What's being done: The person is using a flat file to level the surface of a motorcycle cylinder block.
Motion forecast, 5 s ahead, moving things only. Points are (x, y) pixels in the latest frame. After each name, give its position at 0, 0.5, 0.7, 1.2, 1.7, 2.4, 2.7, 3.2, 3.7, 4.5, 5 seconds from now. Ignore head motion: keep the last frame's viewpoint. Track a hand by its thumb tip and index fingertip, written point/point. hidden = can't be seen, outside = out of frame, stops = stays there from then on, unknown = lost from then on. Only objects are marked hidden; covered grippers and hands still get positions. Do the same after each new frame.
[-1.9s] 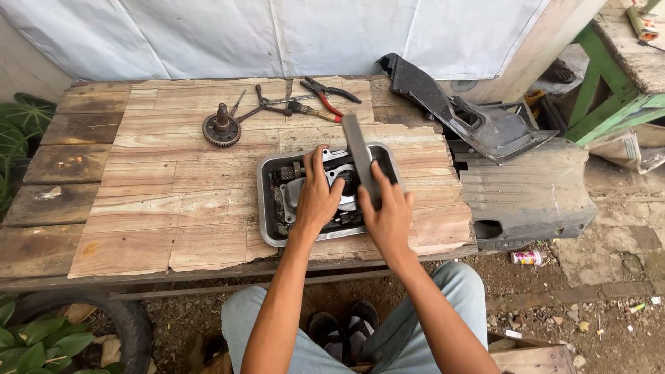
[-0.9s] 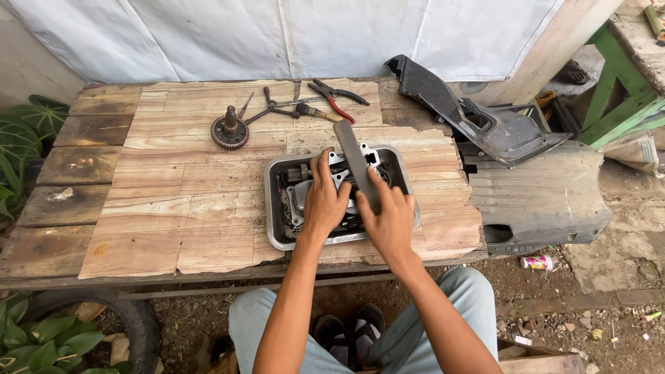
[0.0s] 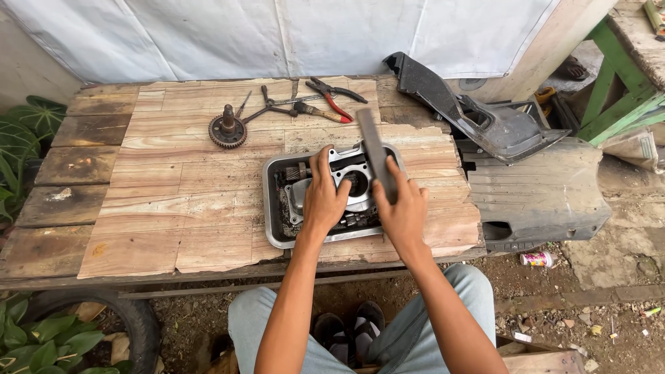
flat grey file: (377, 155) (370, 166) (365, 172) (373, 161) (379, 157) (368, 168) (366, 170) (365, 168) (381, 153) (370, 156) (384, 149)
left hand: (345, 182)/(333, 144) (345, 183)/(332, 145) (345, 182)/(332, 144) (346, 181)/(332, 144) (342, 182)/(316, 143) (341, 183)/(324, 153) (343, 184)/(326, 155) (344, 183)/(327, 152) stops
right hand: (373, 183)/(385, 160) (370, 195)/(379, 172) (365, 200)/(374, 176) (372, 187)/(380, 163) (384, 182)/(388, 158) (385, 191)/(382, 168) (382, 192)/(376, 168) (376, 191)/(373, 166) (389, 179)/(387, 152) (382, 180)/(380, 152) (389, 175)/(392, 148)

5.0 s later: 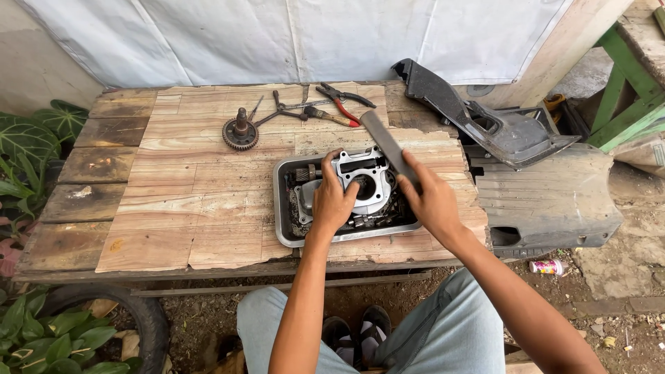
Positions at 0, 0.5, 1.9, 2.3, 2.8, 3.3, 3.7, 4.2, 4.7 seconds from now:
flat grey file: (392, 152) (382, 159) (380, 145) (366, 161) (370, 155) (380, 155) (364, 169) (412, 159) (392, 165)
right hand: (396, 177)/(400, 151) (387, 183)/(391, 157) (384, 170)/(389, 145) (372, 184)/(376, 159) (374, 177)/(378, 155) (379, 179)/(386, 156) (366, 192)/(372, 169) (406, 185)/(421, 162) (386, 196)/(400, 166)

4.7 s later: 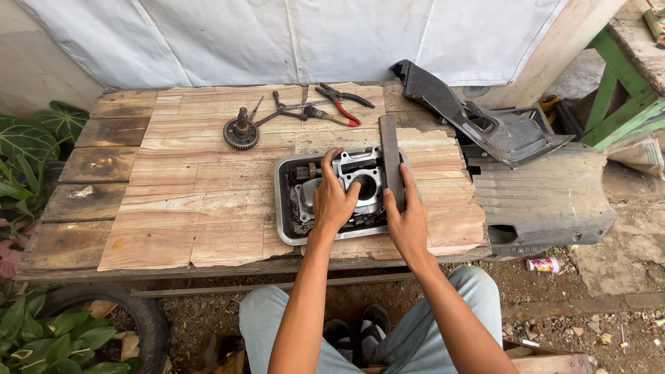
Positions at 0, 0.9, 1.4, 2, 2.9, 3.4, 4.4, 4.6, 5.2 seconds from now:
flat grey file: (393, 163) (381, 167) (378, 168) (378, 165) (372, 172) (377, 169) (392, 160) (386, 165) (381, 167)
right hand: (387, 193)/(401, 164) (379, 196)/(390, 167) (377, 197)/(385, 167) (379, 194)/(387, 166) (377, 200)/(381, 169) (382, 196)/(387, 168) (388, 190)/(399, 161) (383, 193)/(392, 164) (379, 194)/(387, 164)

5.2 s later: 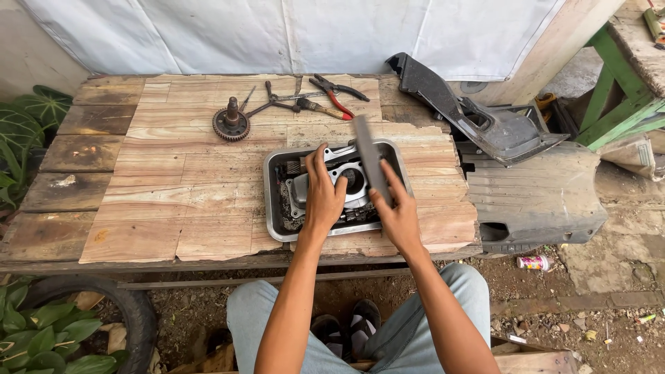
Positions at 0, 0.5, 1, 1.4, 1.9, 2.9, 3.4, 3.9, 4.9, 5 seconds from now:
flat grey file: (373, 162) (377, 158) (375, 159) (387, 157) (385, 158) (378, 159) (378, 161) (399, 153) (360, 174) (376, 159)
right hand: (370, 189)/(379, 159) (372, 186)/(384, 156) (373, 187)/(383, 158) (386, 184)/(397, 157) (383, 185)/(393, 158) (373, 189)/(385, 160) (375, 189)/(388, 161) (393, 179)/(408, 156) (365, 195)/(370, 165) (363, 193)/(369, 163)

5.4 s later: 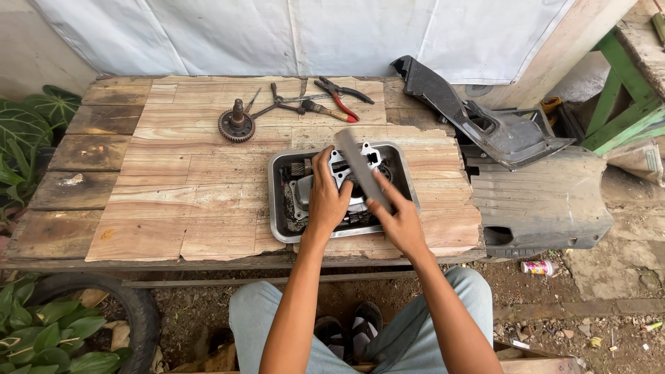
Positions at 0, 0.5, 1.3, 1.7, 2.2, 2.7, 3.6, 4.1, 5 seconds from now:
flat grey file: (363, 171) (370, 168) (369, 167) (366, 174) (365, 175) (362, 177) (364, 174) (360, 174) (374, 163)

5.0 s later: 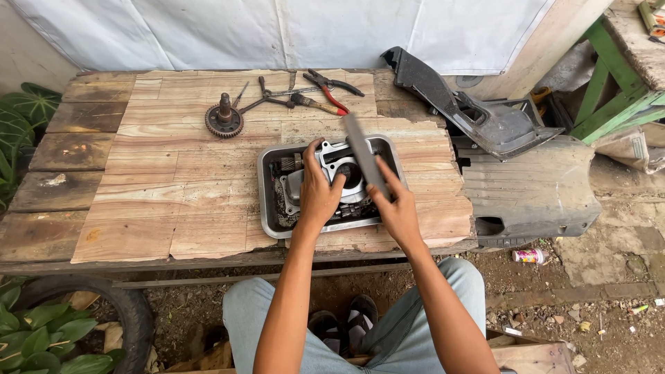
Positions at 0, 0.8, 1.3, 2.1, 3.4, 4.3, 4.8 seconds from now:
flat grey file: (366, 158) (370, 156) (367, 158) (369, 154) (365, 142) (371, 140) (381, 151)
right hand: (367, 190)/(373, 160) (371, 188)/(378, 157) (369, 190)/(375, 159) (368, 185)/(374, 156) (367, 171)/(373, 144) (375, 172)/(375, 143) (397, 180)/(390, 150)

